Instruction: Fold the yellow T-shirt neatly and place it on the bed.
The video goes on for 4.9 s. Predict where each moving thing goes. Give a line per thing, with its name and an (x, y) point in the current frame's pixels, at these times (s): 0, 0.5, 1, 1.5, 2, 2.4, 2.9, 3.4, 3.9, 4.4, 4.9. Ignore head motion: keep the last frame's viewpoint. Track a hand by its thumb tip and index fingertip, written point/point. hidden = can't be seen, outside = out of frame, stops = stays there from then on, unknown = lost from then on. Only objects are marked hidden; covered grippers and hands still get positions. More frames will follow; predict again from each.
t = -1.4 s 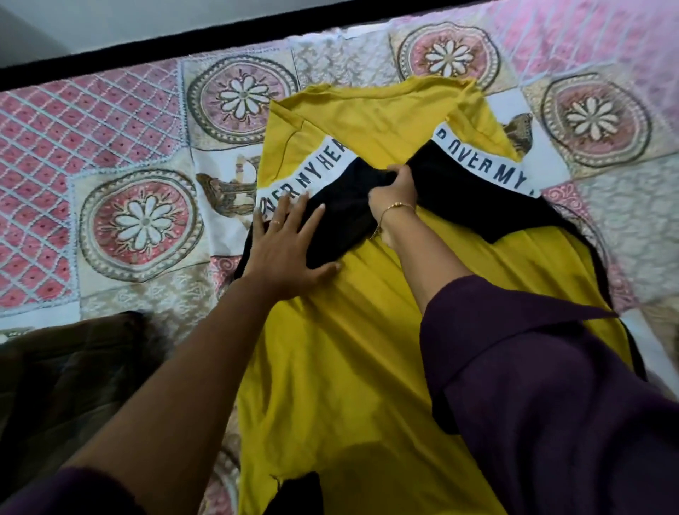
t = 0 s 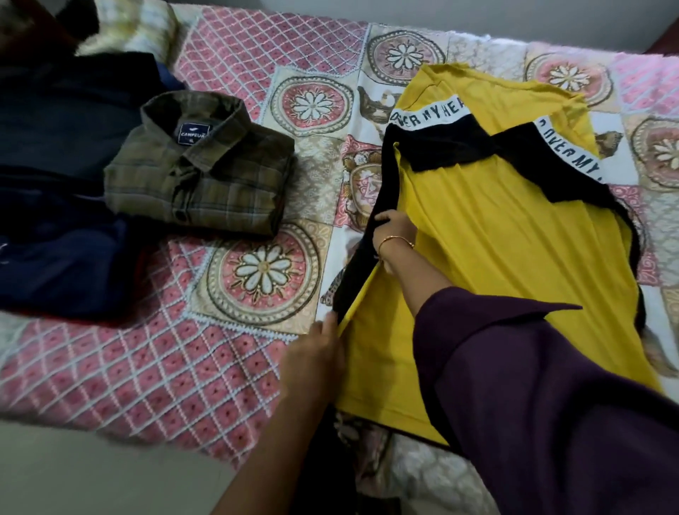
yellow and black T-shirt: (499, 250) (512, 270) (534, 270) (570, 271) (562, 228) (531, 253) (515, 245) (507, 246) (523, 209) (496, 194) (497, 184)
left hand: (335, 343)/(331, 329) (388, 440)/(400, 403) (542, 405)/(526, 390) (602, 303)/(586, 291) (638, 256)/(641, 239) (598, 230)/(596, 222) (567, 283)/(557, 264) (408, 326)/(387, 293) (384, 314)/(392, 314) (374, 256)/(345, 245) (376, 267)/(359, 273)
right hand: (390, 228)/(379, 215) (408, 290)/(400, 261) (578, 380)/(572, 356) (673, 440)/(674, 419) (626, 408)/(615, 406) (564, 448)/(560, 440) (536, 416)/(551, 436) (556, 410)/(566, 395) (578, 373)/(563, 360) (562, 319)/(585, 334) (558, 320)/(566, 326)

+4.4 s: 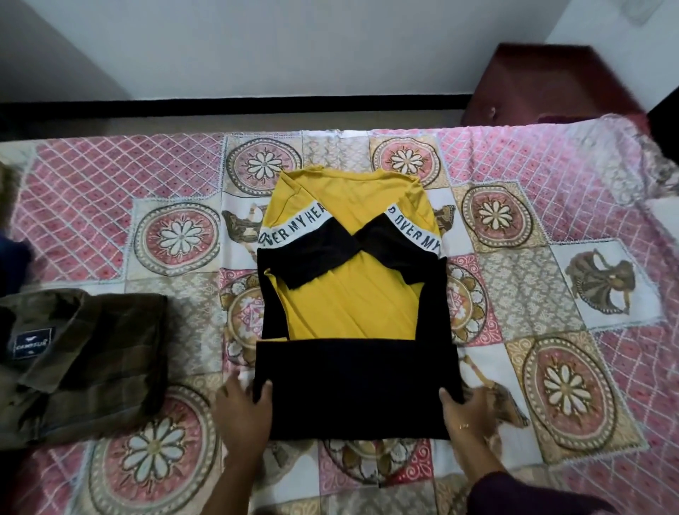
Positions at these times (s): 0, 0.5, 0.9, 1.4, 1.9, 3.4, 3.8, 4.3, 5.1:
yellow and black T-shirt: (355, 313) (353, 306) (355, 248) (355, 245) (356, 192) (360, 267) (373, 282) (427, 299) (419, 298)
left hand: (268, 388)/(240, 380) (271, 401)/(256, 410) (257, 280)/(263, 280) (281, 297)/(259, 316) (270, 176)/(277, 176) (393, 348)/(394, 341) (338, 323)/(321, 316) (386, 292)/(382, 291) (397, 225)/(369, 220)
right hand: (440, 392)/(462, 396) (437, 396)/(447, 393) (445, 279)/(443, 278) (425, 291)/(441, 300) (435, 180)/(428, 179) (396, 284)/(379, 305) (390, 325)/(392, 321) (481, 340)/(478, 357) (480, 326)/(480, 336)

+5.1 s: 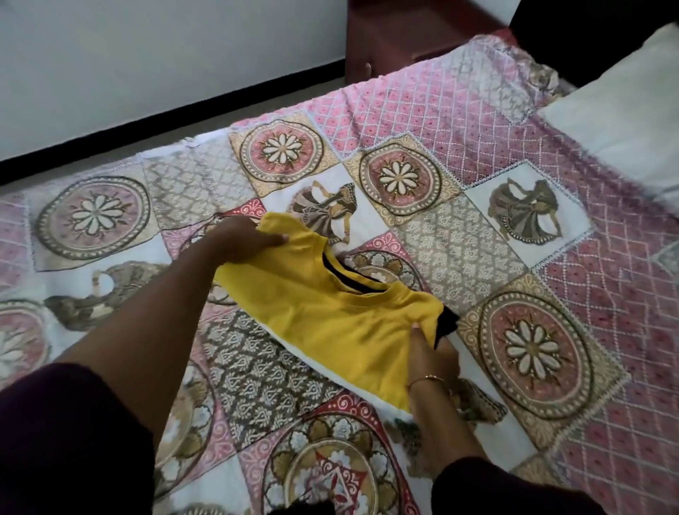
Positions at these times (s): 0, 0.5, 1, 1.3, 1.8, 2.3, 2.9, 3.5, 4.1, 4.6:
yellow and black T-shirt: (334, 319) (181, 380) outside outside outside outside outside outside outside outside
left hand: (283, 233)/(251, 238) outside unknown
right hand: (418, 317)/(424, 325) (316, 287)/(319, 281) outside outside outside outside outside outside outside outside

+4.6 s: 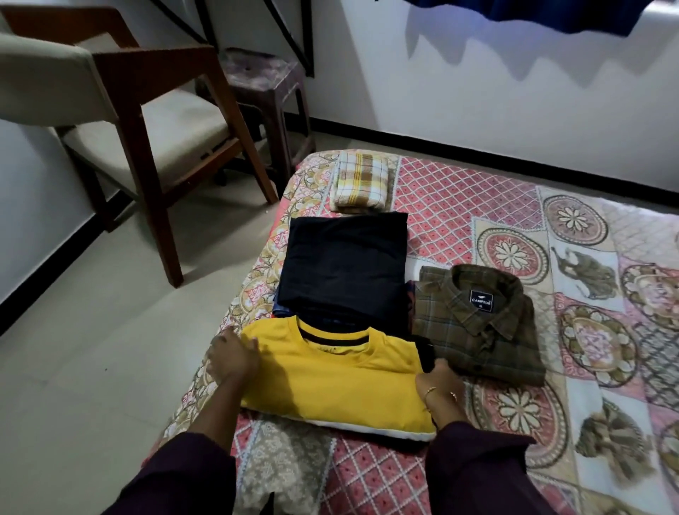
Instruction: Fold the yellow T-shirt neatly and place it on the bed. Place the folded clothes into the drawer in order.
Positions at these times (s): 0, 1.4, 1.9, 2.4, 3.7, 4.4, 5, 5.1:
left hand: (256, 336)/(233, 329) outside unknown
right hand: (426, 376)/(432, 369) (170, 214)/(148, 103) unknown

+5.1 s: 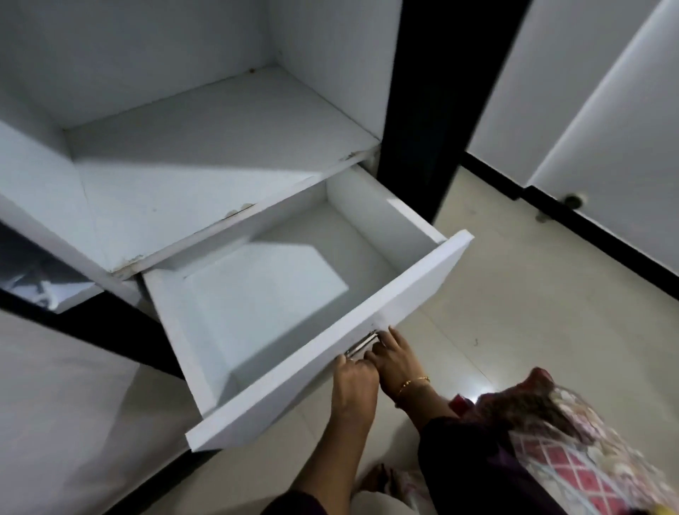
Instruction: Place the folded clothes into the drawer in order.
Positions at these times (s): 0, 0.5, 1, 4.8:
yellow and black T-shirt: outside outside outside (301, 283)
folded navy and red clothes stack: hidden outside outside (356, 321)
white drawer with metal handle: (318, 324) (333, 368) (333, 333) (333, 333)
left hand: (365, 380)/(366, 381) (393, 408)/(398, 408) (400, 473)/(406, 416) (236, 265)/(247, 298)
right hand: (377, 384)/(376, 378) (403, 421)/(401, 380) (426, 486)/(427, 425) (371, 260)/(367, 272)

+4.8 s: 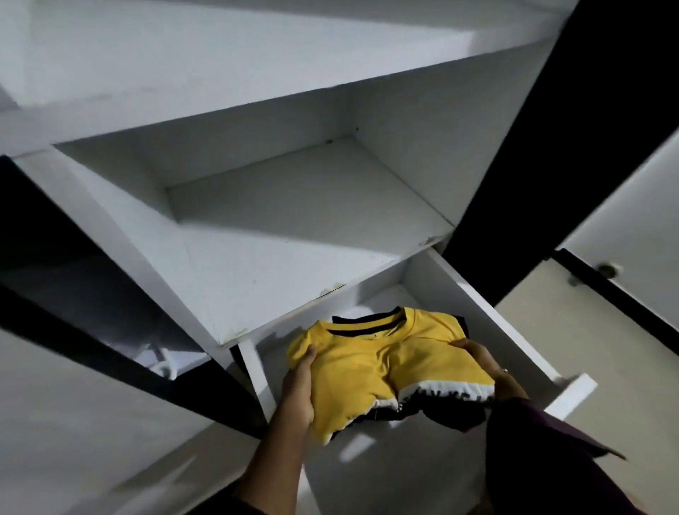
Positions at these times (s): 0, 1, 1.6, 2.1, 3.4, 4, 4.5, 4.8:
yellow and black T-shirt: (384, 366) (359, 345) (351, 340) (343, 326) (388, 370) hidden hidden hidden
folded navy and red clothes stack: (435, 410) hidden hidden (368, 350) (409, 413) hidden hidden hidden
left hand: (317, 339)/(314, 364) (352, 368)/(310, 343) (327, 410)/(320, 340) (316, 376)/(313, 325) outside outside outside outside
right hand: (446, 345)/(438, 354) (376, 379)/(376, 334) (419, 349)/(386, 317) (405, 330)/(370, 301) outside unknown

